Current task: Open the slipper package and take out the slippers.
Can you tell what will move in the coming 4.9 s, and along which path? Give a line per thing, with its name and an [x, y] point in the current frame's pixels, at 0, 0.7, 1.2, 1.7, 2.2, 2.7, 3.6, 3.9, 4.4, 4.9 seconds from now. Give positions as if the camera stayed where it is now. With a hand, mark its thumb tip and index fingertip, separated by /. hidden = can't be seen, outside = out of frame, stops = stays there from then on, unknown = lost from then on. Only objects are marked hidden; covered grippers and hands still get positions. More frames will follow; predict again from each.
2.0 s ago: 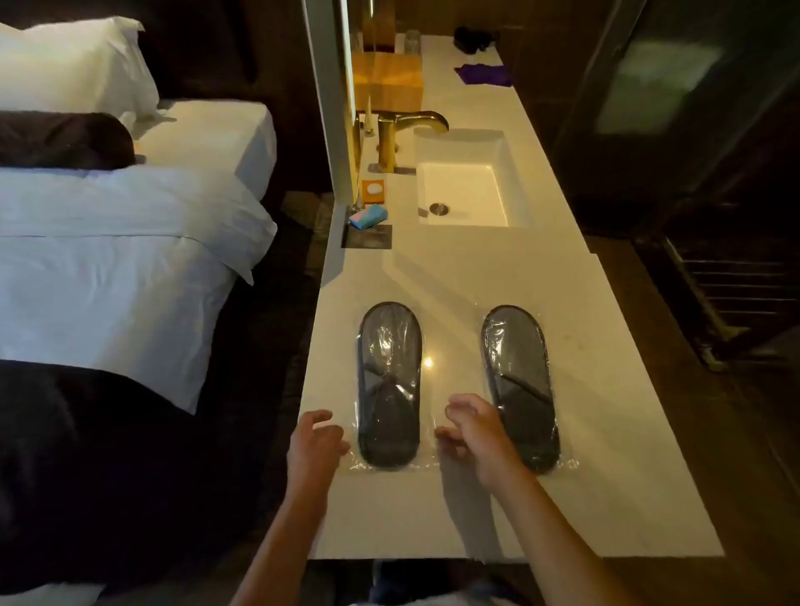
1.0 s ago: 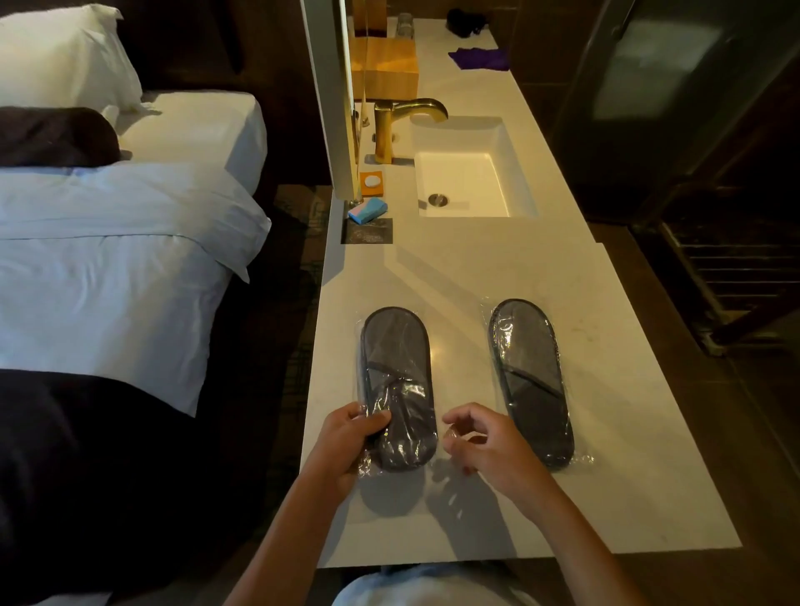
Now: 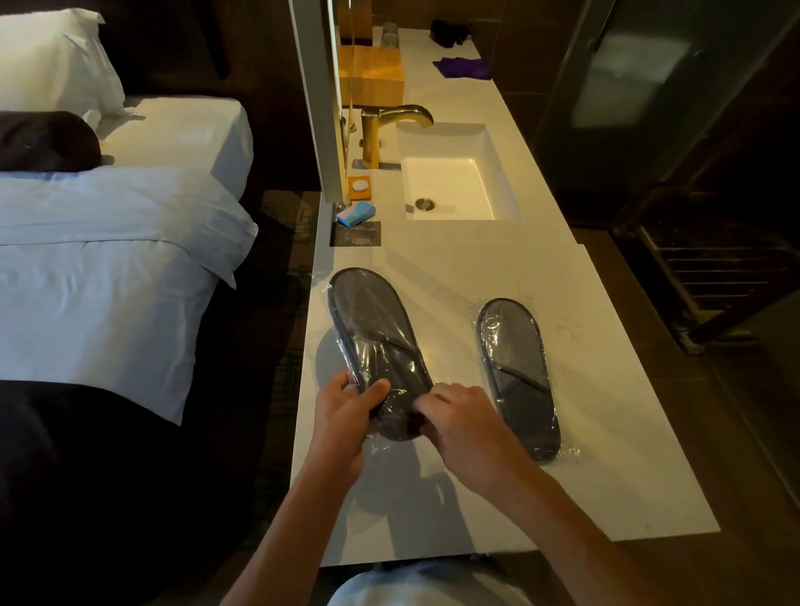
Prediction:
gray slipper pair: [380, 352] [396, 352] [412, 373] [430, 393] [425, 378] [421, 373] [380, 425] [391, 421] [413, 417] [413, 417]
clear plastic wrapper: [380, 355] [392, 348] [380, 298] [407, 291] [393, 258] [387, 255] stops
left hand: [384, 382]/[378, 373] [397, 386]/[396, 371] [373, 302]/[369, 306] [383, 300]/[391, 303] [375, 261]/[379, 262] [346, 266]/[342, 265] [367, 424]/[359, 417] [373, 408]/[356, 380] [512, 378]/[486, 355] [501, 380]/[496, 383]
right hand: [416, 419]/[406, 397] [430, 411]/[423, 409] [438, 453]/[437, 451] [436, 378]/[431, 386] [427, 386]/[424, 386] [426, 376]/[424, 378] [392, 415]/[411, 407] [436, 396]/[446, 382] [553, 390]/[568, 375] [529, 395]/[537, 390]

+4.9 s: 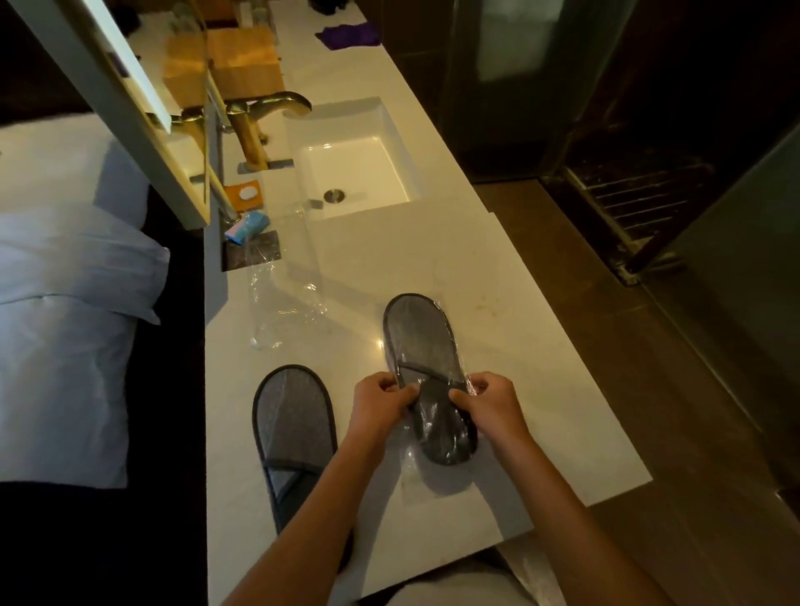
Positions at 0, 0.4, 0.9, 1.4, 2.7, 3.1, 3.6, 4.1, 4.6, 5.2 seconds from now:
gray slipper: [430, 377] [347, 380] [308, 402] [290, 390] [364, 392] [386, 404] [395, 398] [409, 391] [416, 398] [416, 439]
clear plastic wrapper: [430, 380] [350, 384] [315, 404] [292, 395] [355, 344] [357, 303] [367, 296] [364, 257] [368, 264] [368, 264]
left hand: [417, 387]/[414, 389] [331, 400]/[327, 386] [284, 422]/[280, 407] [271, 408]/[264, 398] [310, 322]/[304, 322] [299, 259]/[305, 268] [339, 314]/[342, 312] [333, 263]/[342, 257] [336, 256]/[321, 253] [389, 413]/[389, 408]
right hand: [450, 393]/[458, 385] [393, 402]/[392, 370] [376, 469]/[374, 476] [320, 506]/[316, 435] [382, 492]/[383, 479] [411, 512]/[413, 492] [412, 421]/[409, 413] [426, 408]/[426, 396] [432, 416]/[432, 401] [432, 455]/[432, 442]

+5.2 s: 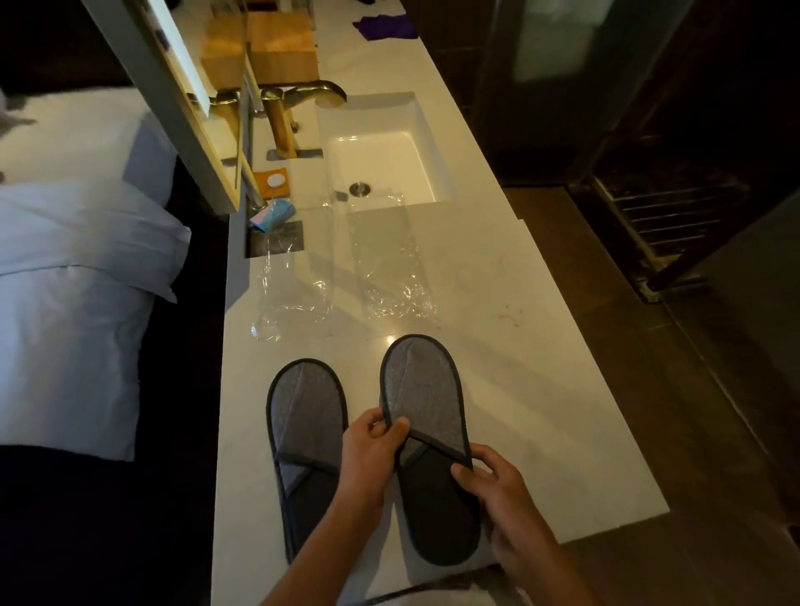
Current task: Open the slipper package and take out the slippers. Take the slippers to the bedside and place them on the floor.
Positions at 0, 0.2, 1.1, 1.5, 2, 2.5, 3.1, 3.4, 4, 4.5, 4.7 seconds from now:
gray slipper: [430, 447] [424, 478] outside outside outside hidden hidden hidden hidden hidden hidden
left hand: [406, 419]/[406, 413] [399, 450]/[398, 445] outside outside unknown
right hand: [446, 466]/[446, 452] [448, 451]/[443, 443] outside outside outside unknown

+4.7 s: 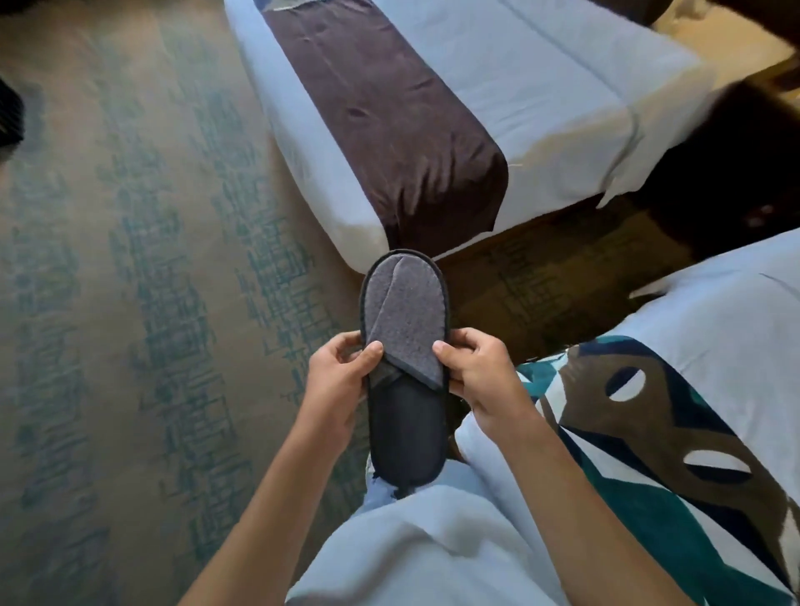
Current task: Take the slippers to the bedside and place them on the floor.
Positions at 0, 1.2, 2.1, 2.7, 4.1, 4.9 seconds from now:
gray slipper: [405, 367] [677, 132] [718, 151] [614, 261] [595, 283] [592, 285]
left hand: [382, 347]/[379, 337] [676, 114]/[674, 117] [712, 143]/[711, 147] [611, 255]/[613, 251] [598, 278]/[600, 280] [594, 284]/[595, 277]
right hand: [436, 344]/[434, 339] [705, 135]/[698, 148] [736, 166]/[731, 171] [627, 269]/[626, 269] [599, 278]/[602, 285] [594, 283]/[595, 285]

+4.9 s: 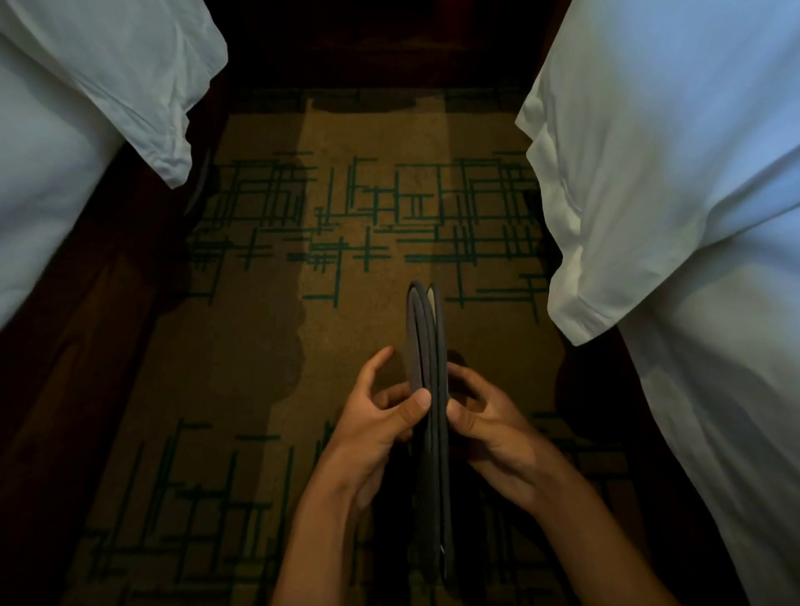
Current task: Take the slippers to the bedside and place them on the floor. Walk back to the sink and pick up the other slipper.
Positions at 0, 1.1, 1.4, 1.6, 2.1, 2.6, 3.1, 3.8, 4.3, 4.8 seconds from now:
gray slipper: [441, 425] [459, 371] [433, 365] [416, 362] [396, 361] [396, 362] [395, 363] [406, 359] stops
gray slipper: [422, 425] [409, 441] [413, 446] [406, 439] [405, 442] [406, 441] [405, 442] [409, 446] stops
left hand: [436, 399]/[400, 347] [379, 445]/[372, 436] [391, 463]/[383, 469] [395, 468]/[386, 484] [400, 460]/[386, 475] [387, 460]/[405, 487] [388, 467]/[410, 492] [380, 558]/[391, 557] unknown
right hand: [438, 415]/[427, 367] [468, 340]/[470, 316] [438, 337]/[434, 310] [422, 338]/[412, 312] [392, 339]/[387, 319] [392, 345]/[397, 327] [393, 345]/[400, 329] [474, 412]/[469, 397] unknown

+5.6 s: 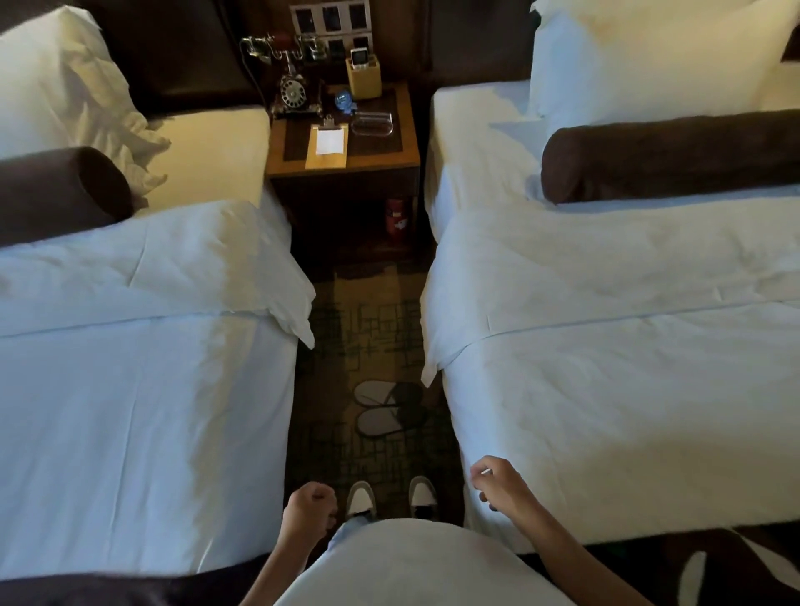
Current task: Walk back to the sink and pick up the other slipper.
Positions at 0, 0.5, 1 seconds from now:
left hand: [326, 500]/[336, 504] [332, 479]/[338, 485] [338, 520]/[342, 523]
right hand: [477, 480]/[473, 483] [482, 497]/[478, 498] outside

